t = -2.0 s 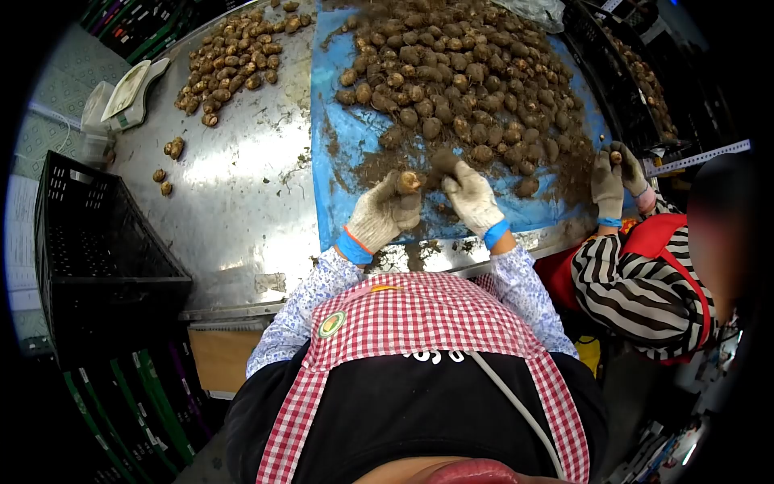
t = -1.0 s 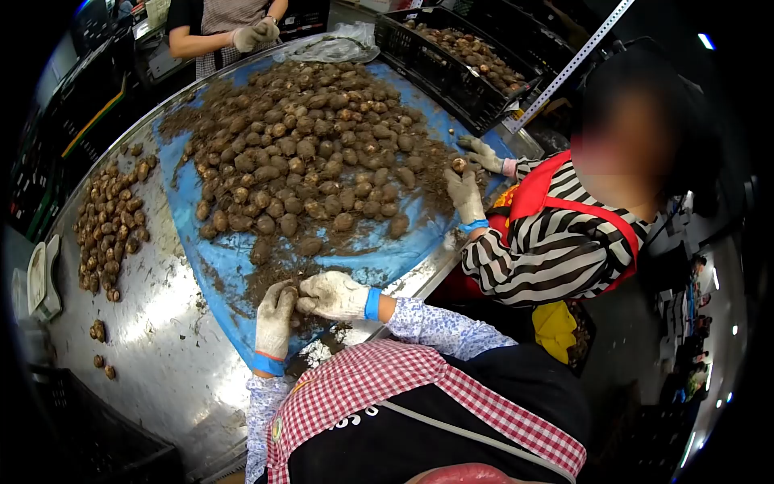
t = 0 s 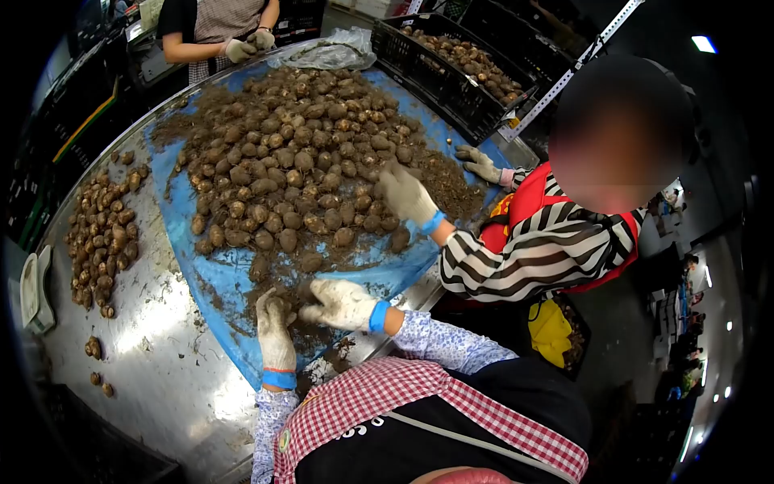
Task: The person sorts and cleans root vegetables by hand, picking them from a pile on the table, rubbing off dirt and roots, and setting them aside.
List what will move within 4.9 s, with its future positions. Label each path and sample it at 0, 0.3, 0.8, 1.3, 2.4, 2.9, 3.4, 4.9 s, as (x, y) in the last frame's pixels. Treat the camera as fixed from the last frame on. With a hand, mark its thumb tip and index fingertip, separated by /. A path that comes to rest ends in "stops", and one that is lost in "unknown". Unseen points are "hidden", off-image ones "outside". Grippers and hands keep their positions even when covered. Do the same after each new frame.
small brown taro with pale tip: (290, 307) (299, 310) (290, 304) (292, 318) (290, 313) (300, 305) (309, 304) (200, 302)
left hand: (275, 300)/(281, 290) (292, 302)/(290, 291) (282, 306)/(278, 290) (292, 315)/(291, 302) (266, 306)/(286, 298) (282, 310)/(294, 291) (288, 313)/(295, 291) (180, 298)/(187, 285)
right hand: (310, 310)/(318, 293) (304, 320)/(315, 317) (292, 320)/(282, 290) (305, 332)/(317, 322) (313, 303)/(315, 297) (317, 302)/(311, 274) (303, 311)/(293, 294) (279, 247)/(291, 235)

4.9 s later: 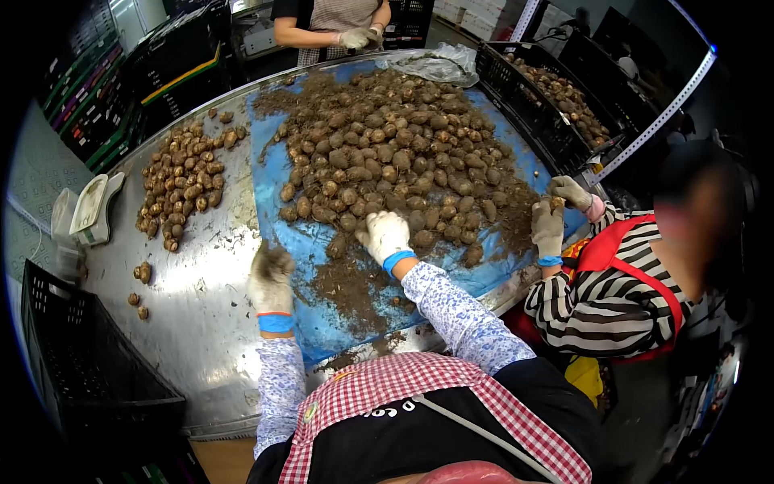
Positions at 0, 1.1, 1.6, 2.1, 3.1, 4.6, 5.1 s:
oval brown taro: (377, 218) (373, 263) (370, 265) (366, 270) (367, 276) (365, 293) (356, 299)
left hand: (257, 251)/(266, 241) (365, 262)/(361, 242) (359, 255)/(362, 252) (348, 268)/(365, 257) (361, 279)/(366, 265) (349, 284)/(356, 269) (335, 287)/(357, 274)
right hand: (362, 233)/(375, 224) (378, 258)/(367, 254) (375, 266)/(369, 256) (382, 266)/(388, 259) (374, 278)/(369, 259) (368, 285)/(367, 269) (382, 252)/(382, 240)

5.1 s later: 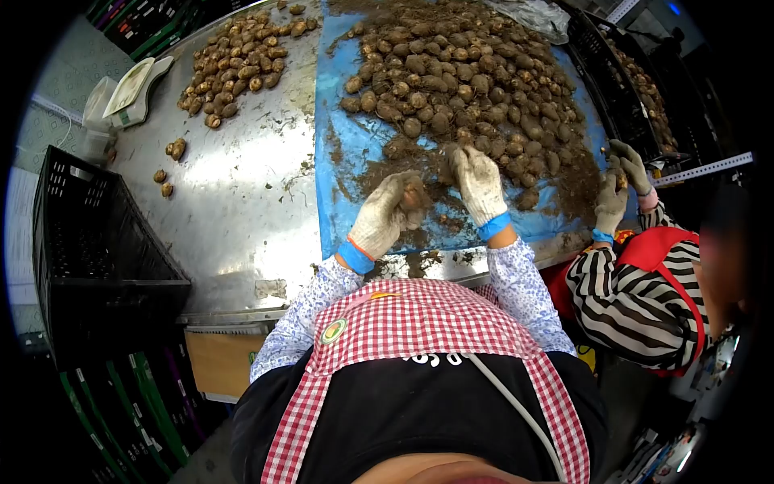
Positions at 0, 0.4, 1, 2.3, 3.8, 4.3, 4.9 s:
round hairy taro: hidden hidden hidden hidden (410, 154) (420, 167) (432, 171)
left hand: (392, 179)/(418, 173) (403, 182)/(422, 186) (395, 179)/(421, 185) (385, 171)/(418, 183) (392, 138)/(410, 148) (416, 170)/(426, 135) (428, 180)/(425, 154)
right hand: (450, 157)/(452, 147) (429, 170)/(435, 172) (427, 195)/(435, 197) (446, 181)/(447, 184) (422, 155)/(425, 151) (421, 150)/(409, 153) (437, 153)/(435, 152)

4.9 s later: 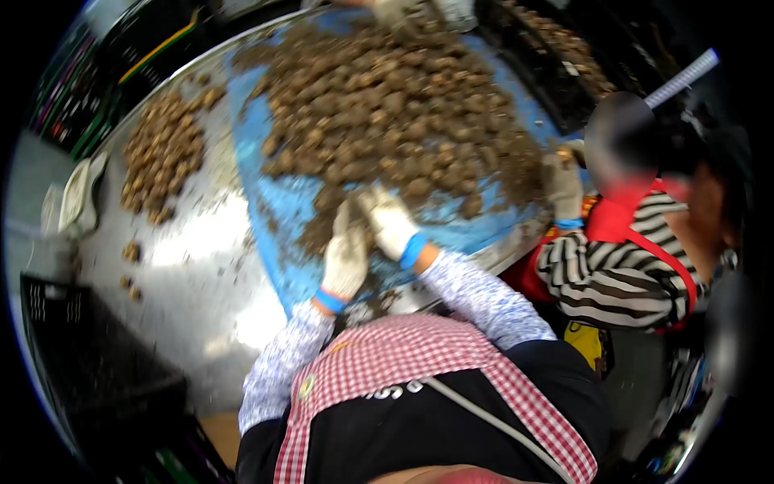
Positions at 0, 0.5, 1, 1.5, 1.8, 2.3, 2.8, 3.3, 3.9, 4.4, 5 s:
round hairy taro: (359, 220) (357, 237) (351, 241) (353, 252) (355, 248) (363, 244) (359, 239) (285, 227) hidden hidden hidden
elongated muddy taro: (343, 172) (343, 172) (343, 172) (343, 172) (343, 172) (343, 172) (343, 172) (354, 171) (337, 207) (354, 232) (359, 257)
left hand: (358, 231)/(349, 205) (340, 224)/(363, 220) (336, 230)/(350, 223) (328, 231)/(335, 227) (361, 245)/(347, 230) (341, 241)/(345, 232) (327, 229)/(326, 218) (267, 214)/(274, 210) (309, 209)/(331, 205) (339, 239)/(359, 246) (346, 250)/(348, 239)
right hand: (358, 202)/(357, 200) (354, 250)/(369, 234) (361, 246)/(366, 223) (358, 266)/(352, 229) (366, 260)/(353, 227) (370, 253)/(359, 224) (368, 246)/(354, 220) (356, 193)/(359, 184) (339, 206)/(336, 185) (357, 226)/(350, 215) (357, 272)/(368, 250)

